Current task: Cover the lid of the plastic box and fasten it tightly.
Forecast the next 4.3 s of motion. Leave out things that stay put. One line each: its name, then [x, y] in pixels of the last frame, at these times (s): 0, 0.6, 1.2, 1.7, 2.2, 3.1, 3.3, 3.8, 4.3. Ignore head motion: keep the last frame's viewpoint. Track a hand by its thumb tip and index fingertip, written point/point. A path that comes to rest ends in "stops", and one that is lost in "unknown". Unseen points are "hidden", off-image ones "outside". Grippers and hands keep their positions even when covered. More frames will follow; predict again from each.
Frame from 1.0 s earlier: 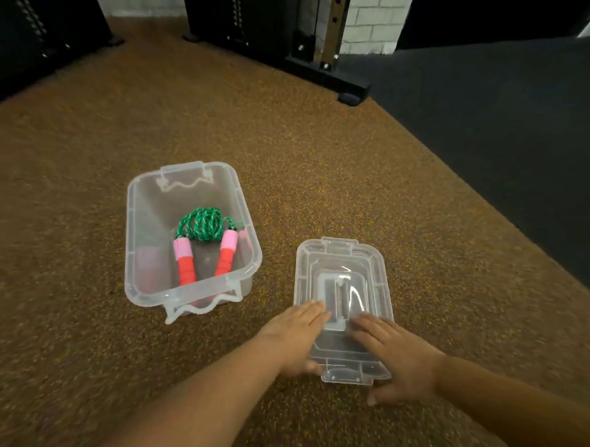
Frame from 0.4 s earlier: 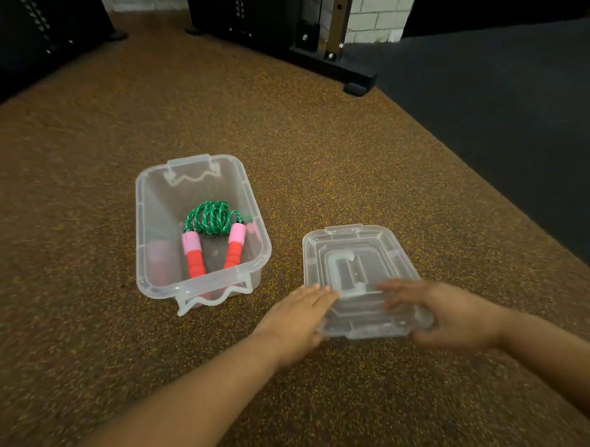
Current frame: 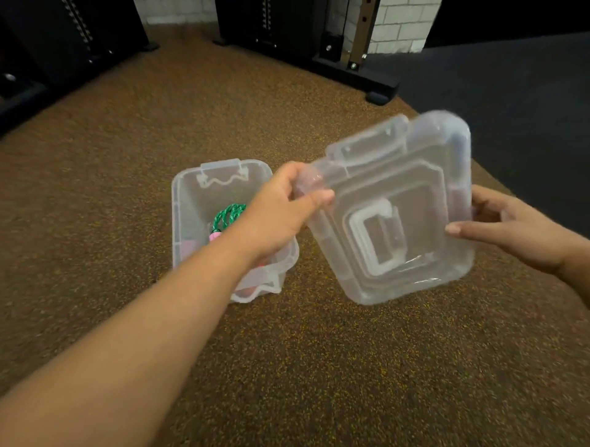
clear plastic lid with handle: [392, 210] [223, 184] [230, 218] [232, 220] [222, 222] [223, 222] [223, 224] [235, 221] [244, 228]
clear plastic box: [226, 226] [226, 226] [226, 226] [226, 226] [226, 226] [226, 226] [226, 226] [244, 241] [253, 248]
left hand: [332, 192]/[328, 182] [180, 185]/[190, 174] [180, 214]/[186, 214] [182, 221]/[190, 219] [237, 320]/[215, 229] [226, 285]/[219, 231] [229, 293]/[222, 231] [240, 203]/[224, 174] [251, 193]/[228, 161]
right hand: [447, 231]/[429, 199] [278, 175]/[266, 175] [277, 211]/[269, 205] [279, 219]/[268, 210] [247, 307]/[243, 238] [257, 281]/[242, 235] [259, 281]/[238, 233] [253, 175]/[262, 167] [232, 141]/[237, 165]

